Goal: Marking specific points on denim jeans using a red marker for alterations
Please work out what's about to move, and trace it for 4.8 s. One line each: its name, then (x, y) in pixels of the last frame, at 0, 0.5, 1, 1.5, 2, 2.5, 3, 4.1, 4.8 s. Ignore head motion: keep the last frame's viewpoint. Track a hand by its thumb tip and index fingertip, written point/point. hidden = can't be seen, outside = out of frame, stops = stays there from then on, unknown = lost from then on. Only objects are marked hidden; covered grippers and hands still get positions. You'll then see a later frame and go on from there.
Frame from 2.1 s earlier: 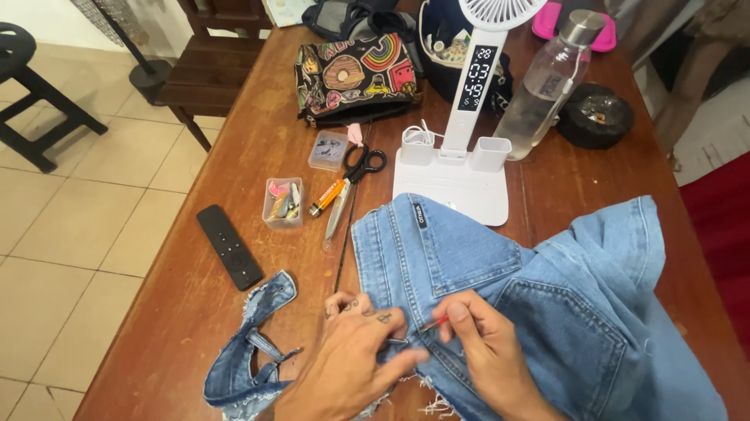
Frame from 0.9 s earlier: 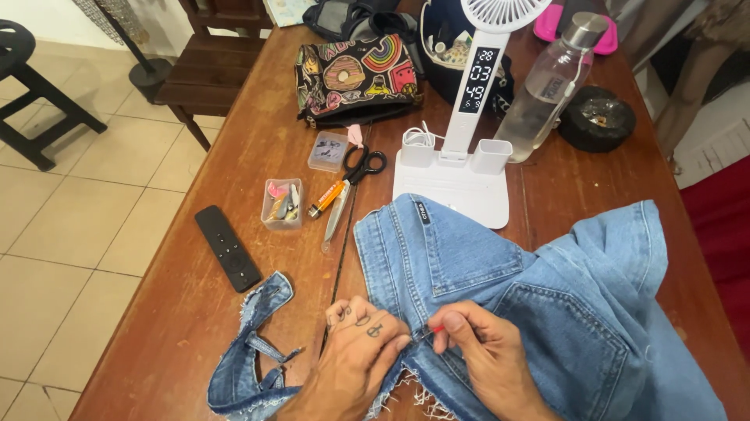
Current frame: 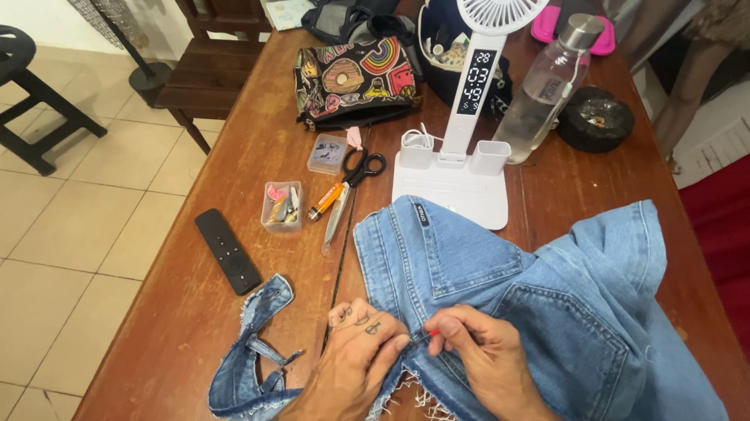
small red-handled marker tool: (432, 333) (432, 337) (431, 342) (434, 337) (435, 336) (436, 332) (440, 337) (427, 336) (447, 321)
left hand: (404, 338)/(402, 348) (413, 344)/(409, 359) (410, 334)/(406, 351) (407, 337)/(406, 350) (406, 336)/(406, 350) (406, 336)/(407, 348) (410, 337)/(412, 346) (406, 336)/(402, 346) (418, 350)/(387, 351)
right hand: (441, 319)/(426, 330) (438, 327)/(424, 352) (457, 329)/(435, 340) (446, 322)/(432, 333) (445, 322)/(431, 333) (446, 319)/(431, 330) (453, 313)/(435, 336) (436, 327)/(421, 335) (460, 306)/(441, 318)

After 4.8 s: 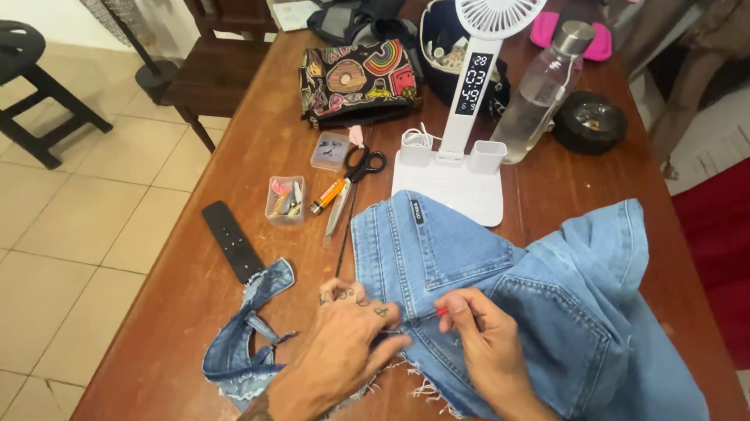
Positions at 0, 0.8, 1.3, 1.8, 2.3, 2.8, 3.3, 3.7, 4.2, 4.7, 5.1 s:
small red-handled marker tool: (441, 312) (427, 300) (436, 307) (426, 321) stops
left hand: (412, 339)/(382, 339) (404, 338)/(399, 336) (401, 336)/(395, 354) (397, 332)/(394, 351) stops
right hand: (453, 298)/(435, 309) (441, 289)/(421, 295) (450, 292)/(430, 304) (437, 303)/(423, 322) (436, 304)/(421, 323) (436, 302)/(419, 318) (435, 303)/(418, 319) (436, 299)/(420, 319) (437, 300)/(419, 318) (430, 303)/(418, 328) (425, 353)/(412, 353)

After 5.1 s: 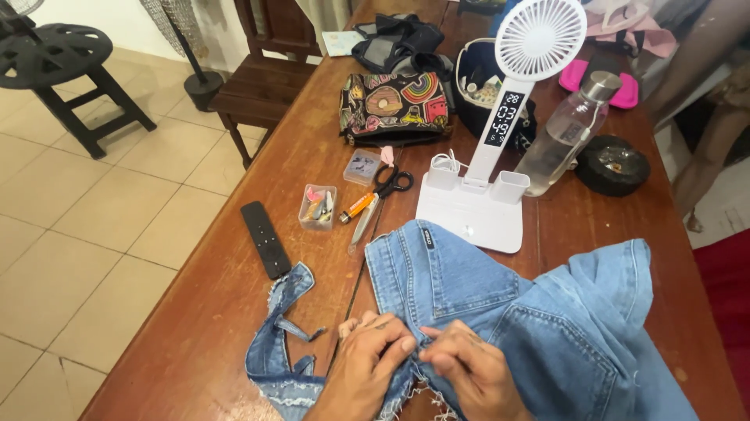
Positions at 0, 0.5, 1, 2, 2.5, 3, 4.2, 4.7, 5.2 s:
light blue denim jeans: (534, 333) (536, 332) (536, 332) (536, 331) (532, 333) (530, 332) (523, 339) stops
left hand: (413, 337)/(405, 361) (414, 335)/(411, 352) (414, 336)/(412, 351) (414, 336)/(412, 350) (415, 340)/(410, 356) (410, 341)/(398, 358) (395, 362)/(389, 378) (390, 365)/(384, 376) (389, 363)/(377, 375)
right hand: (439, 361)/(425, 361) (454, 320)/(435, 334) (455, 319)/(438, 333) (455, 317)/(436, 334) (441, 324)/(427, 343) (459, 356)/(442, 362) (429, 353)/(420, 356) stops

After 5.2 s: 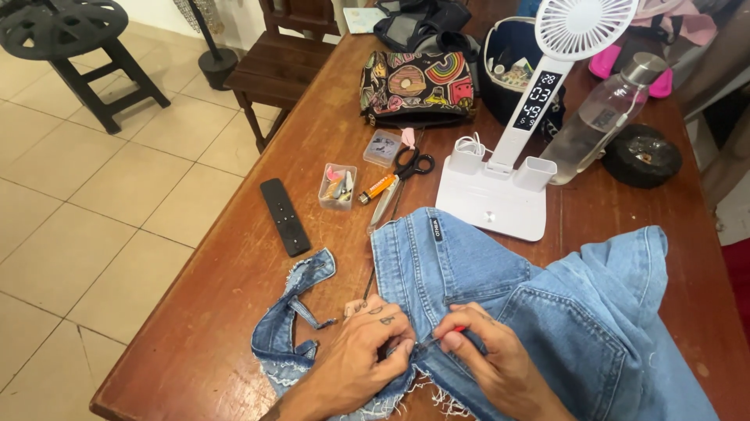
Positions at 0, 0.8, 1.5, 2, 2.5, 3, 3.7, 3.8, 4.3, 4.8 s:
small red-handled marker tool: (455, 331) (456, 329) (465, 319) (472, 313) (465, 324) (458, 336) (446, 327) (444, 330) (442, 336) hidden
left hand: (410, 342)/(398, 352) (410, 342)/(399, 353) (410, 347)/(398, 351) (433, 353)/(400, 349) (414, 343)/(391, 367) (413, 344)/(401, 367) (407, 349)/(401, 369) stops
right hand: (447, 336)/(438, 338) (447, 333)/(437, 336) (435, 348)/(421, 347) (459, 319)/(454, 304) (447, 321)/(437, 311) (455, 344)/(455, 335) (444, 328)/(436, 333) (442, 329)/(435, 337) (442, 335)/(433, 340) (425, 363)/(419, 362)

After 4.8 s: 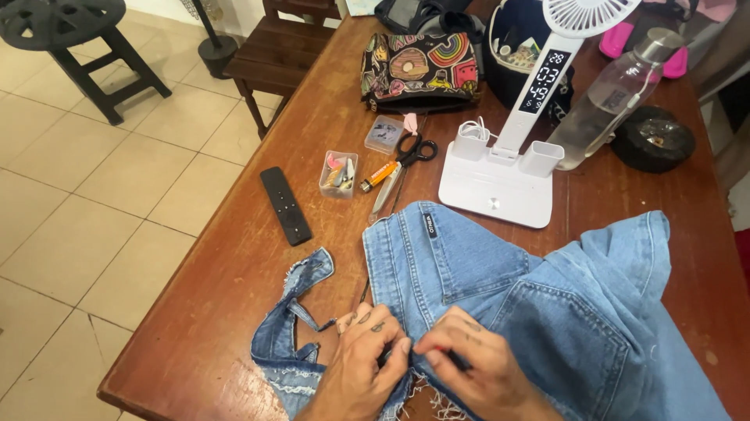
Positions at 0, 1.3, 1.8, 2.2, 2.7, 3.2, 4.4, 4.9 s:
small red-handled marker tool: hidden (449, 329) (443, 335) (422, 377) (461, 317) (483, 309) (447, 332) (448, 329)
light blue denim jeans: (544, 313) (544, 317) (544, 317) (545, 316) (546, 319) (558, 324) (548, 314) (546, 313)
left hand: (408, 340)/(397, 356) (407, 335)/(391, 355) (408, 337)/(392, 355) (404, 334)/(391, 353) (395, 331)/(389, 351) (411, 347)/(393, 369) (401, 344)/(399, 361) (399, 341)/(398, 361)
right hand: (427, 352)/(420, 351) (438, 334)/(431, 334) (432, 342)/(424, 341) (410, 378)/(410, 362) (444, 317)/(442, 309) (468, 310)/(468, 304) (434, 339)/(428, 344) (442, 333)/(434, 338)

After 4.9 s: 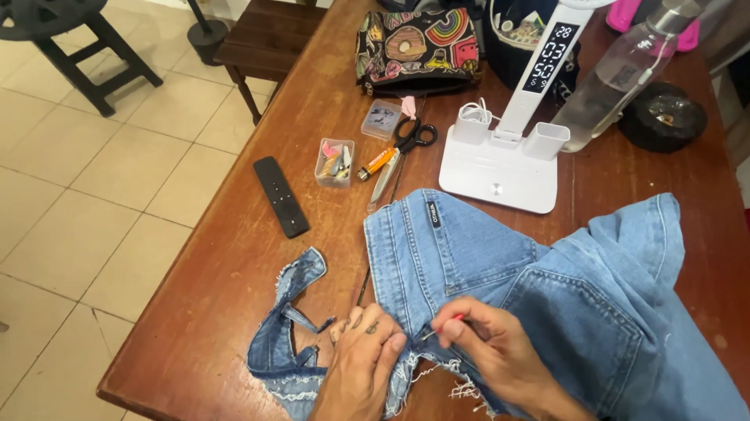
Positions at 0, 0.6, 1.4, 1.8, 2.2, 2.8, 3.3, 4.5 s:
small red-handled marker tool: (450, 320) (446, 329) (484, 299) (533, 282) (505, 292) (486, 301) (475, 299) (478, 298)
light blue denim jeans: (551, 303) (549, 303) (566, 314) (601, 319) (591, 312) (598, 302) stops
left hand: (400, 334)/(398, 354) (399, 333)/(398, 354) (443, 350)/(419, 332) (440, 311)/(427, 291) (460, 324)/(436, 316) (439, 305)/(430, 321) (435, 299)/(427, 315) (435, 296)/(419, 316)
right hand: (443, 324)/(436, 330) (433, 333)/(423, 339) (473, 300)/(461, 299) (523, 282)/(511, 276) (486, 297)/(484, 289) (474, 304)/(467, 306) (463, 305)/(455, 302) (466, 302)/(456, 300)

